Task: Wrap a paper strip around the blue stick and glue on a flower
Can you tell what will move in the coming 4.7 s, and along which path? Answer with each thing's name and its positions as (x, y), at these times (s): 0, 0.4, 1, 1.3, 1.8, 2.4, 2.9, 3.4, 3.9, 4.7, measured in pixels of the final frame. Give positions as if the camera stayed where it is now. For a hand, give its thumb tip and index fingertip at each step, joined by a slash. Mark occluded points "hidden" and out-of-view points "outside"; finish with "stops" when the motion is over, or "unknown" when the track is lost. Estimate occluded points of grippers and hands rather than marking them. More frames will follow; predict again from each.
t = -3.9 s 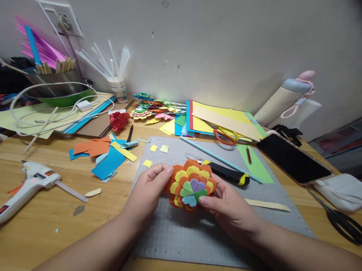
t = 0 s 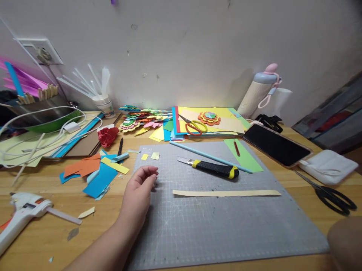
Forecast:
light blue stick: (210, 157) (210, 157) (210, 157) (209, 159) (187, 158) (176, 200) (174, 198) (165, 213) (168, 220) (171, 220)
black and yellow utility knife: (213, 168) (213, 168) (213, 168) (213, 168) (213, 168) (216, 161) (216, 166) (202, 182) (194, 218) (193, 211)
left hand: (158, 174)/(157, 171) (158, 176)/(158, 172) (156, 175)/(156, 171) (164, 178)/(163, 175) (163, 172)/(165, 164) (151, 169)/(156, 173) (150, 169)/(155, 173) (155, 174)/(154, 185) (172, 184)/(176, 175) (181, 189)/(186, 195)

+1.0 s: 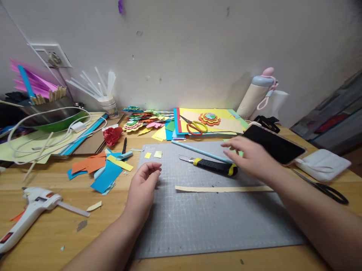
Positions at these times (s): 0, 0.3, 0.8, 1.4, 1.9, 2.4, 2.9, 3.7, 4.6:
light blue stick: (209, 155) (209, 157) (189, 155) (179, 193) (176, 192) (169, 205) (172, 209) (175, 210) (166, 203)
black and yellow utility knife: (213, 166) (213, 166) (213, 166) (216, 158) (216, 162) (203, 175) (195, 208) (195, 202) (199, 187)
left hand: (160, 170)/(160, 167) (167, 173)/(167, 171) (167, 166)/(168, 160) (156, 164)/(160, 168) (155, 164)/(160, 168) (159, 168)/(159, 179) (176, 176)/(179, 170) (184, 181)/(188, 188) (169, 169)/(175, 166)
right hand: (222, 152)/(221, 146) (220, 159)/(222, 162) (215, 165)/(213, 169) (218, 150)/(208, 157) (213, 155)/(208, 160) (206, 183)/(197, 173) (188, 184)/(182, 211) (186, 183)/(183, 203) (204, 189)/(183, 174)

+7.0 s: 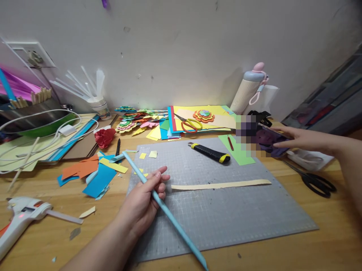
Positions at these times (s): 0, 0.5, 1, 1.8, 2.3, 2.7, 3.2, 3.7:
light blue stick: (162, 205) (161, 204) (161, 204) (162, 205) (155, 207) (156, 208) (157, 208) (168, 207)
long cream paper strip: (222, 185) (222, 185) (222, 185) (222, 185) (222, 185) (223, 188) (222, 188) (183, 174)
left hand: (161, 174)/(165, 168) (161, 175)/(165, 169) (162, 175)/(166, 169) (161, 175)/(165, 170) (145, 170)/(157, 167) (147, 171)/(158, 168) (150, 172)/(160, 169) (155, 168)/(171, 166)
right hand: (272, 139)/(269, 130) (276, 146)/(266, 130) (274, 143)/(266, 131) (274, 138)/(273, 118) (212, 189)/(206, 182) (201, 191)/(201, 186) (201, 185)/(201, 190) (184, 177)/(186, 175)

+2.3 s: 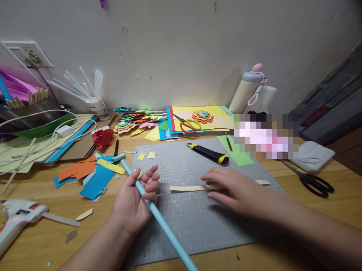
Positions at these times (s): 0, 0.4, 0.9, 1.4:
light blue stick: (153, 209) (155, 210) (155, 210) (167, 209)
long cream paper strip: (210, 187) (222, 189) (221, 189) (181, 175)
left hand: (143, 171)/(155, 168) (146, 172)/(156, 169) (149, 173)/(158, 170) (154, 169)/(170, 167)
right hand: (211, 190)/(205, 183) (200, 192)/(200, 187) (200, 186)/(200, 191) (183, 178)/(185, 176)

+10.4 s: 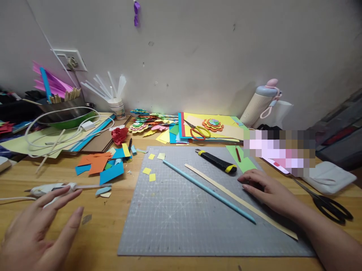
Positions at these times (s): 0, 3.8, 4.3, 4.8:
left hand: (80, 210)/(81, 194) (133, 226)/(140, 207) (134, 227)/(140, 208) (148, 211)/(152, 189)

